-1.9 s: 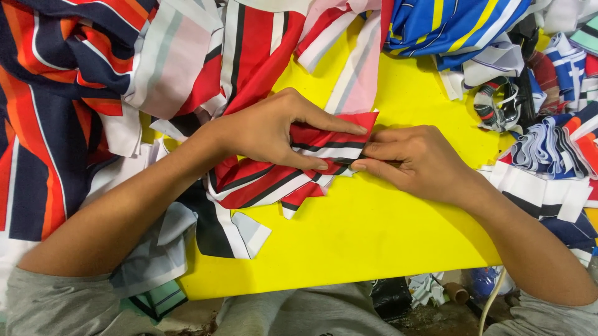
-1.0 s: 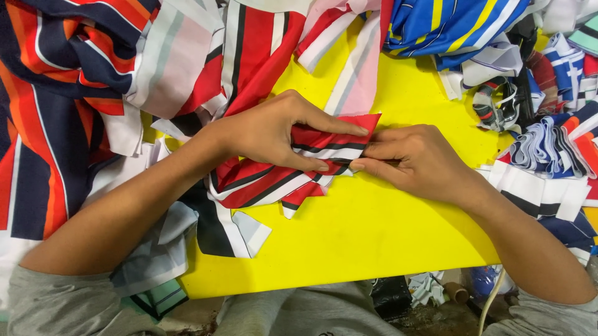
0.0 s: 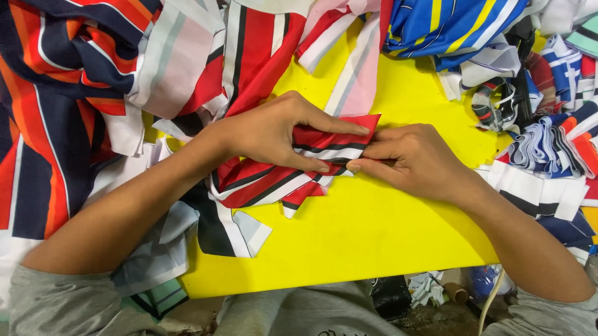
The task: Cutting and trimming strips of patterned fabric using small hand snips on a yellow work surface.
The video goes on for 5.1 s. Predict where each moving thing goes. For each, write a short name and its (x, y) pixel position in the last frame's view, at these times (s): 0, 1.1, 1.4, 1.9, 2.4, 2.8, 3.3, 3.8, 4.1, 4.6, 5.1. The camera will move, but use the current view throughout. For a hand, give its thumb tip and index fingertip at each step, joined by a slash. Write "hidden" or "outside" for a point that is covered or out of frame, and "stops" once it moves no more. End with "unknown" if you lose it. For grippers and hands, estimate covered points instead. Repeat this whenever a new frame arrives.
left hand: (327, 173)/(364, 130) (329, 178)/(368, 130) (328, 180)/(369, 129) (330, 179)/(369, 127) (330, 178)/(369, 123) (332, 174)/(370, 120) stops
right hand: (353, 170)/(353, 163) (352, 171)/(351, 164) (351, 170)/(352, 163) (351, 170)/(354, 165) (351, 170)/(364, 170) (352, 170)/(359, 166) (352, 169)/(360, 166) (350, 168)/(353, 161) stops

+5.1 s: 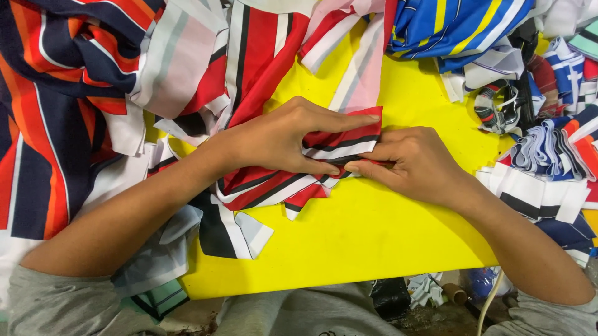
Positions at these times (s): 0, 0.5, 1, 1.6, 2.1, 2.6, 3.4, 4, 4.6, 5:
small red and green thread snips: (361, 161) (361, 160) (360, 160) (395, 142) (368, 181) (374, 180) (370, 141) (494, 59) (389, 150) (388, 142)
red fabric strip with black and white stripes: (278, 175) (279, 176) (278, 176) (288, 161) (285, 163) (284, 176) (264, 162) (251, 155) (260, 181) (279, 169)
left hand: (340, 177)/(374, 117) (339, 176)/(374, 115) (343, 177)/(376, 112) (341, 113)/(359, 61) (328, 102)/(334, 93) (327, 167)/(352, 135) (308, 123)/(335, 117) (300, 105)/(331, 130) (318, 148)/(319, 136) (327, 108)/(315, 97)
right hand: (352, 169)/(355, 164) (352, 169)/(355, 164) (351, 168)/(350, 161) (360, 148)/(365, 126) (368, 172)/(357, 157) (376, 174)/(355, 159) (377, 139)/(359, 114) (469, 51)/(486, 40) (359, 162)/(366, 133) (363, 150)/(371, 151)

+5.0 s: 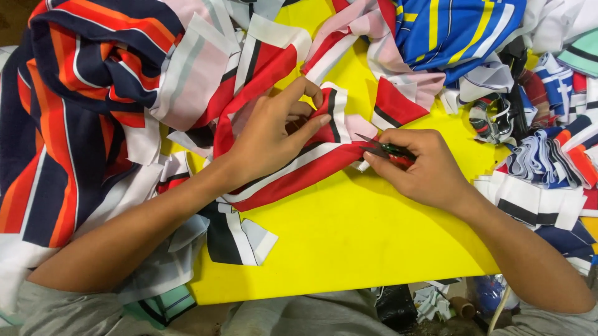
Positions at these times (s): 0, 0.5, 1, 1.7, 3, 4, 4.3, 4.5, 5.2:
small red and green thread snips: (387, 151) (413, 149) (372, 174) (369, 189) (388, 188) (375, 172) (367, 169) stops
red fabric strip with black and white stripes: (285, 175) (288, 176) (287, 181) (287, 182) (294, 195) (312, 187) stops
left hand: (329, 120)/(318, 110) (314, 106)/(310, 94) (332, 156)/(355, 128) (329, 154)/(331, 143) (343, 180)/(354, 148) (340, 199)/(364, 142) stops
right hand: (363, 159)/(371, 160) (379, 150)/(400, 157) (377, 165)/(365, 154) (369, 185)/(356, 165) (385, 202)/(364, 180) (381, 174)/(376, 202) (373, 171)/(372, 193) (369, 170)/(388, 196) (367, 168)/(366, 185)

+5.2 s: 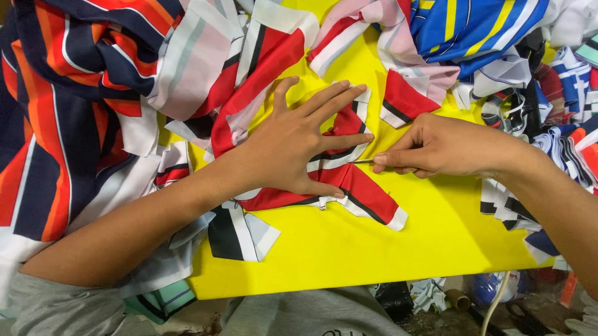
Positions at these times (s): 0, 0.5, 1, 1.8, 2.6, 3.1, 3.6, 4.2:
small red and green thread snips: (372, 161) (372, 162) (371, 162) (394, 131) (381, 133) (372, 161) (354, 175) (352, 171)
red fabric strip with black and white stripes: (318, 177) (317, 178) (317, 178) (310, 183) (293, 175) (296, 175) (296, 186) (295, 185)
left hand: (344, 195)/(371, 137) (344, 196)/(371, 137) (345, 197)/(372, 136) (347, 149)/(336, 139) (345, 154)/(363, 119) (338, 173)/(364, 129) (331, 185)/(364, 153) (330, 188)/(366, 158)
right hand: (377, 163)/(374, 180) (376, 163)/(373, 179) (378, 162)/(375, 181) (360, 162)/(395, 153) (393, 135)/(383, 164) (374, 172)/(358, 152) (358, 185)/(354, 181) (354, 183)/(347, 179)

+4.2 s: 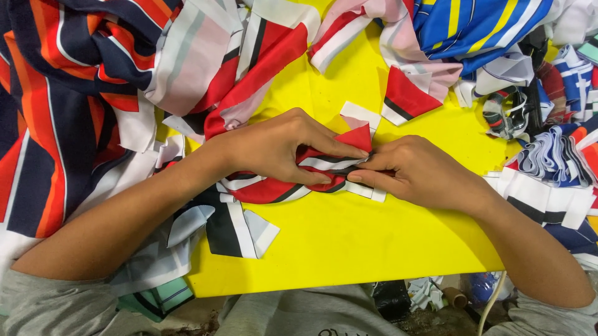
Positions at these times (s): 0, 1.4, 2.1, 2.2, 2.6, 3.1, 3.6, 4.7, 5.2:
left hand: (330, 186)/(366, 156) (328, 189)/(366, 153) (330, 188)/(366, 152) (329, 188)/(366, 152) (331, 188)/(366, 150) (332, 191)/(368, 148) (333, 190)/(372, 147) (341, 179)/(373, 122) (341, 171)/(374, 118)

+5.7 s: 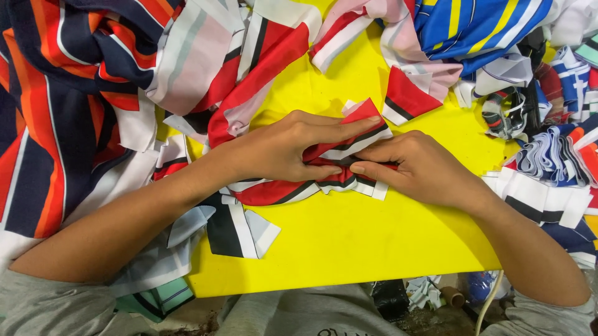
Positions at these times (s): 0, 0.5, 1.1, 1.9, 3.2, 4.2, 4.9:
small red and green thread snips: (357, 161) (356, 162) (355, 161) (352, 162) (376, 151) (435, 158) (360, 178)
red fabric strip with black and white stripes: (295, 184) (296, 184) (295, 184) (294, 184) (291, 156) (330, 156) (308, 156)
left hand: (340, 171)/(379, 119) (341, 174)/(379, 123) (344, 176)/(379, 123) (344, 174)/(378, 123) (324, 97)/(338, 63) (354, 150)/(364, 134) (336, 122)/(354, 109)
right hand: (353, 170)/(361, 181) (353, 172)/(359, 180) (351, 171)/(351, 181) (349, 172)/(346, 178) (366, 169)/(364, 143) (434, 173)/(432, 153) (360, 167)/(356, 157)

